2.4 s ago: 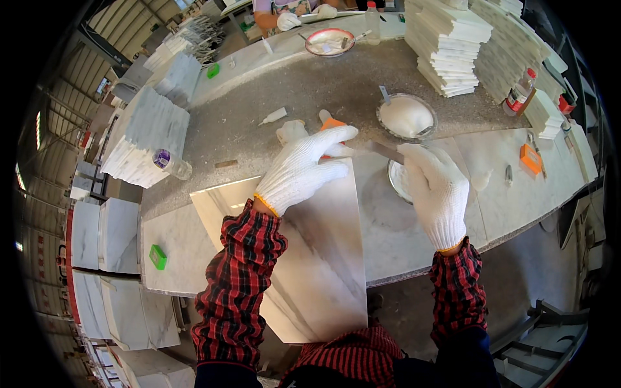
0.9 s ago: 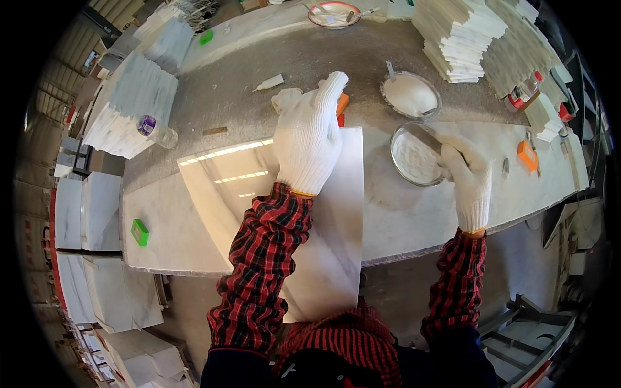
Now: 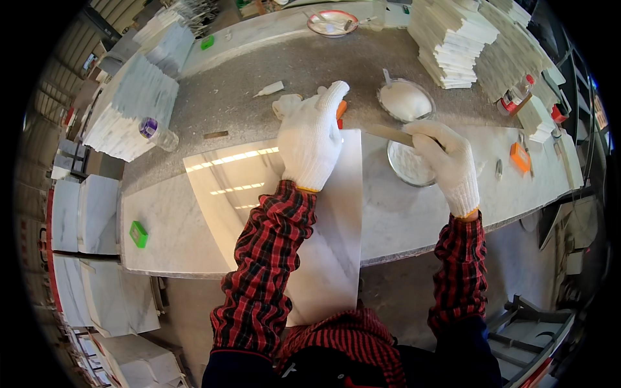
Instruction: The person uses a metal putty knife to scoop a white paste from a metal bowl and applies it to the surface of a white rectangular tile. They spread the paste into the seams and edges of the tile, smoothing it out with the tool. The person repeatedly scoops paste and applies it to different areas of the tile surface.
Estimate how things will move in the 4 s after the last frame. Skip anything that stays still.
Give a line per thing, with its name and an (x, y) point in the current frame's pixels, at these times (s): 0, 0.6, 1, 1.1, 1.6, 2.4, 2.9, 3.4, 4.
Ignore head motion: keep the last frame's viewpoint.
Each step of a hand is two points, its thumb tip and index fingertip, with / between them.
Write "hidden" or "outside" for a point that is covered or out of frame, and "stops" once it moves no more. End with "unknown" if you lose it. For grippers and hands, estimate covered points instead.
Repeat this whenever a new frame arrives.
white marble tile with grey veins: (286, 228) (289, 227) (280, 224) (276, 223) (274, 215) (279, 202) (274, 198) (274, 201) (271, 209)
flat metal putty blade: (393, 135) (420, 178) (419, 168) (417, 162) (419, 163) (360, 111) (353, 108) (350, 107) (417, 161)
left hand: (331, 111)/(343, 88) (340, 109)/(342, 94) (308, 96)/(308, 81) (300, 91)/(300, 78) (303, 98)/(305, 83) (288, 105)/(290, 90) (289, 105)/(295, 87) (291, 106)/(297, 87) (297, 99)/(300, 82)
right hand: (423, 139)/(411, 132) (437, 182)/(431, 175) (433, 171)/(430, 165) (433, 166)/(429, 159) (434, 171)/(429, 166) (384, 124)/(373, 115) (382, 123)/(372, 113) (386, 123)/(375, 113) (429, 166)/(426, 163)

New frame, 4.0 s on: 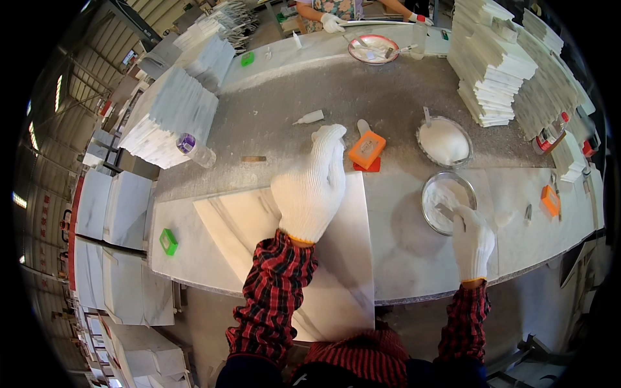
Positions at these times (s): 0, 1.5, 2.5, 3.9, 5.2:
white marble tile with grey veins: (301, 254) (296, 272) (293, 270) (292, 270) (305, 263)
small translucent glue bottle: (503, 218) (477, 179) (399, 167) (392, 170) (501, 225)
left hand: (334, 148)/(338, 130) (314, 151)/(318, 114) (324, 149)/(329, 120) (329, 142)/(327, 122) (331, 142)/(334, 134)
right hand: (459, 215)/(456, 210) (481, 196)/(474, 186) (415, 182)/(403, 168) (407, 175)/(403, 166) (496, 224)/(506, 218)

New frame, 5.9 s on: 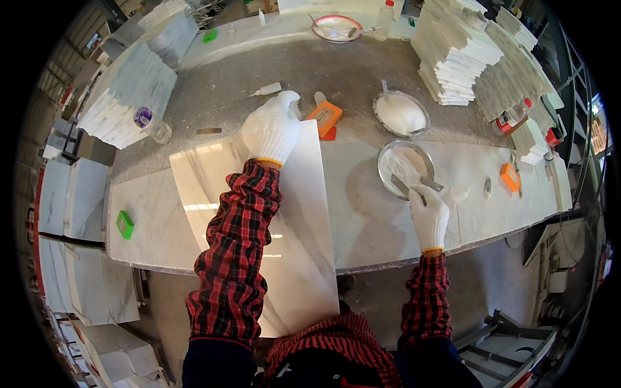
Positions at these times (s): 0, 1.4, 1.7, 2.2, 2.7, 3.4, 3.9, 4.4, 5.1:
white marble tile with grey veins: (267, 228) (261, 231) (260, 233) (263, 235) (263, 235) (268, 239) (265, 238) (269, 215) (277, 247)
flat metal putty blade: (403, 187) (339, 129) (346, 127) (394, 177) (419, 171) (413, 187) stops
left hand: (286, 109)/(295, 97) (289, 110)/(295, 98) (287, 110)/(295, 92) (322, 133)/(311, 89) (270, 104)/(254, 84) (212, 239)/(190, 233) (235, 292)/(243, 294) (176, 258)/(176, 255) (196, 207)/(190, 205)
right hand: (414, 193)/(415, 190) (371, 136)/(366, 130) (376, 139)/(373, 132) (411, 185)/(408, 178) (434, 185)/(431, 180) (327, 198)/(332, 183) (311, 189)/(309, 185) (348, 236)/(348, 224) (324, 292)/(322, 283)

